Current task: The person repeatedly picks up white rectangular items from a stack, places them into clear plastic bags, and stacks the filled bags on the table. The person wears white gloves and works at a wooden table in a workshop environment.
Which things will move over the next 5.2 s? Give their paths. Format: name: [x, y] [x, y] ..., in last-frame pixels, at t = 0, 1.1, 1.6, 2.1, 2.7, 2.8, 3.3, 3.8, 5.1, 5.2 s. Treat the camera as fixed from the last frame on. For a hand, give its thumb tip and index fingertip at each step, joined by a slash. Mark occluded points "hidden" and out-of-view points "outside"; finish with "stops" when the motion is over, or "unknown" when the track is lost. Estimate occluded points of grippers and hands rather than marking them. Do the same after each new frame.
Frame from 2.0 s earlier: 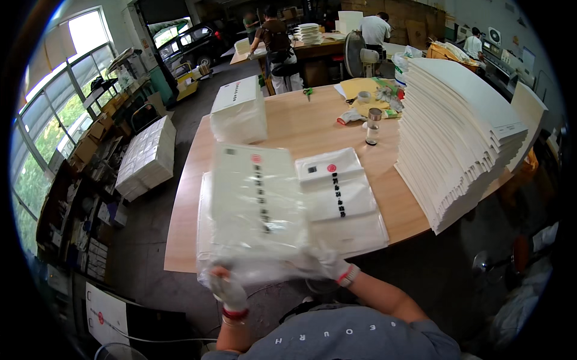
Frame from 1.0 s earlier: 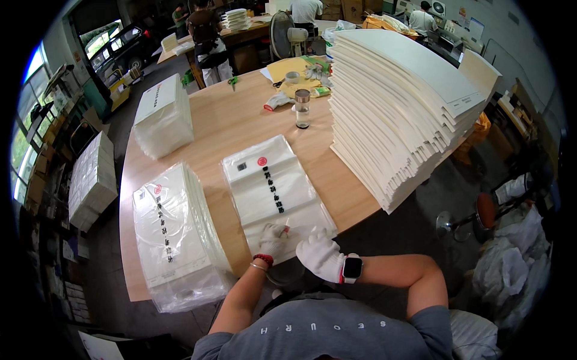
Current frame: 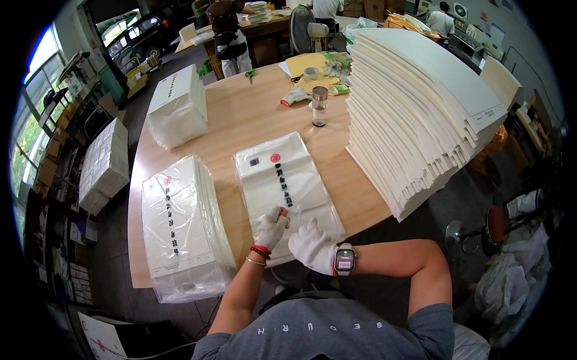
clear printed plastic bag: [286, 191] [287, 193] [286, 192] [286, 191] [286, 191] [286, 191] [286, 191] [284, 192] [291, 201] [291, 203]
left hand: [284, 214]/[286, 216] [287, 218]/[290, 217] [286, 219]/[288, 218] [285, 220]/[287, 217] [285, 221]/[288, 218] [285, 221]/[287, 218] [285, 220]/[287, 216] [284, 218]/[286, 217] [312, 204]/[305, 185] [316, 206]/[311, 188]
right hand: [299, 246]/[300, 241] [285, 255]/[287, 249] [277, 252]/[281, 247] [277, 252]/[281, 247] [276, 250]/[281, 247] [276, 250]/[281, 247] [275, 250]/[280, 246] [291, 258]/[295, 253] [473, 129]/[482, 101] [472, 128]/[479, 100]

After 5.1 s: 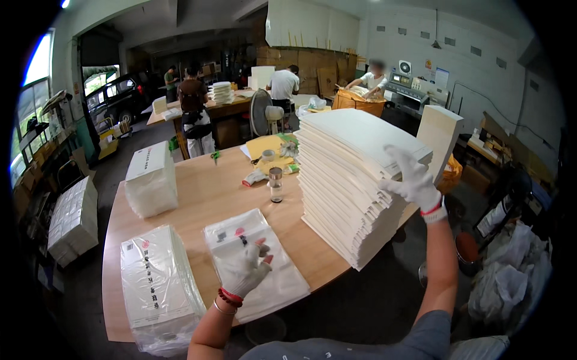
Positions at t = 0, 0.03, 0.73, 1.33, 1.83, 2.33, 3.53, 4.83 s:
clear printed plastic bag: [255, 259] [256, 260] [234, 268] [243, 263] [246, 258] [251, 263] [153, 278] [153, 277]
white paper booklet: [365, 135] [366, 134] [353, 217] [307, 271] [270, 288] [264, 291] [153, 279] [153, 279]
left hand: [272, 258]/[265, 245] [275, 260]/[270, 246] [308, 253]/[314, 237] [253, 257]/[243, 245] [281, 293]/[281, 280] [239, 313]/[236, 311] [137, 335]/[138, 333] [252, 249]/[253, 245]
right hand: [387, 175]/[391, 153] [388, 175]/[391, 152] [417, 213]/[409, 205] [317, 307]/[317, 303] [293, 272]/[303, 265] [300, 304]/[300, 286] [199, 329]/[197, 329] [254, 276]/[254, 267]

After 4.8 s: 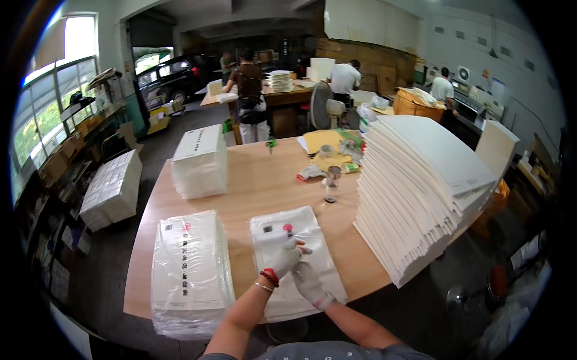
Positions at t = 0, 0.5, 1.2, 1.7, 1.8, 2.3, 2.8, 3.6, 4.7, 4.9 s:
clear printed plastic bag: [296, 256] [309, 259] [293, 272] [293, 272] [293, 272] [289, 262] [294, 250] [305, 306] [189, 261] [189, 261]
white paper booklet: [435, 150] [435, 150] [433, 215] [418, 264] [400, 274] [338, 295] [311, 290] [306, 309] [189, 263] [189, 263]
left hand: [301, 249]/[304, 245] [299, 285]/[298, 266] [413, 247]/[419, 246] [358, 339]/[369, 313] [331, 303]/[330, 282] [311, 253]/[318, 251] [305, 292]/[308, 281] [275, 354]/[277, 345] [225, 339]/[224, 335] [300, 313]/[299, 308]
right hand: [296, 276]/[298, 267] [453, 221]/[453, 204] [470, 272]/[464, 262] [375, 317]/[385, 305] [367, 319]/[378, 309] [353, 326]/[358, 319] [335, 267]/[344, 259] [348, 347]/[352, 330] [273, 339]/[271, 337] [316, 332]/[313, 330]

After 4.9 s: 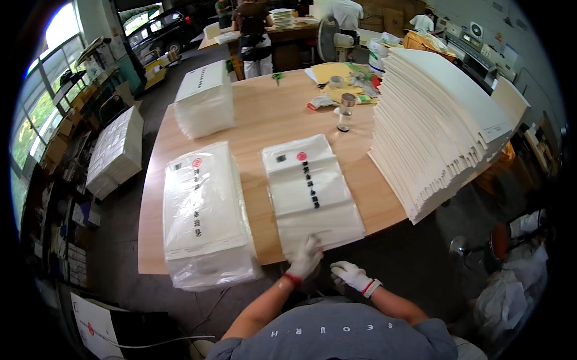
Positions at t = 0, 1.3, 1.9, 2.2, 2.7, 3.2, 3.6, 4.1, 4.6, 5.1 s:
clear printed plastic bag: [313, 193] [325, 186] [327, 204] [327, 204] [327, 204] [324, 186] [315, 178] [320, 212] [327, 227] [240, 198]
white paper booklet: [453, 88] [453, 88] [458, 78] [457, 170] [426, 194] [358, 231] [325, 226] [323, 242] [325, 229] [240, 198]
left hand: [317, 248]/[316, 243] [327, 190]/[318, 173] [439, 180]/[440, 174] [428, 183]/[430, 177] [368, 243]/[373, 215] [363, 209]/[366, 199] [304, 207]/[302, 198] [291, 272]/[288, 261] [290, 290]/[292, 287] [209, 281]/[218, 283]
right hand: [333, 270]/[330, 267] [396, 210]/[396, 202] [494, 118]/[492, 109] [507, 189]/[500, 182] [395, 246]/[407, 232] [362, 240]/[370, 234] [354, 203]/[360, 196] [360, 263]/[370, 240] [369, 292]/[366, 284] [296, 245]/[286, 238]

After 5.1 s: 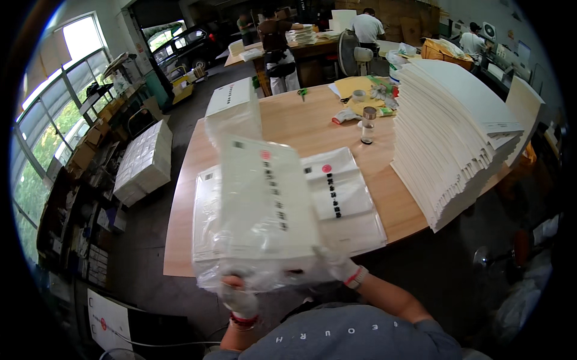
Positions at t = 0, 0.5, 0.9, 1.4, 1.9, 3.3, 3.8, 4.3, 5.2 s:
clear printed plastic bag: [269, 205] [229, 206] stops
white paper booklet: [269, 205] [229, 208] stops
white paper booklet: [469, 93] [469, 93] [469, 93] [469, 93] [469, 93] [467, 182] [447, 215] [435, 219] [355, 236]
left hand: [234, 279]/[243, 282] [279, 294]/[278, 292] [345, 233]/[342, 233] [328, 194]/[331, 197] [338, 190]/[340, 189] [431, 203]/[436, 195] [397, 252]/[396, 220] [369, 209]/[358, 189] [331, 224]/[331, 214]
right hand: [319, 250]/[310, 244] [315, 281]/[311, 282] [365, 272]/[362, 272] [360, 224]/[368, 216] [350, 219]/[357, 208] [511, 200]/[507, 193] [424, 258]/[429, 248] [421, 254]/[431, 241] [379, 210]/[384, 207]

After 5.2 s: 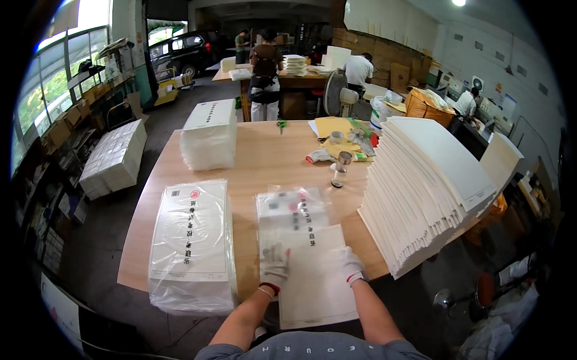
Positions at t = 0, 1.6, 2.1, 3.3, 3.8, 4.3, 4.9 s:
clear printed plastic bag: [302, 236] [191, 233] stops
white paper booklet: [314, 275] [191, 235] stops
clear printed plastic bag: hidden [299, 242] [299, 242] [308, 238] [319, 255] [319, 255] [302, 241]
white paper booklet: [448, 157] [448, 157] [448, 157] [448, 157] [448, 148] [430, 247] [416, 263]
left hand: [291, 262]/[292, 252] [150, 282]/[150, 279] [303, 277]/[298, 275] [321, 242]/[315, 224] [372, 263]/[376, 248] [390, 271]/[398, 253] [323, 257]/[322, 238]
right hand: [341, 253]/[346, 251] [223, 295]/[222, 295] [314, 315]/[318, 308] [378, 263]/[374, 258] [477, 182]/[480, 176] [480, 254]/[473, 251] [389, 307]/[398, 297]

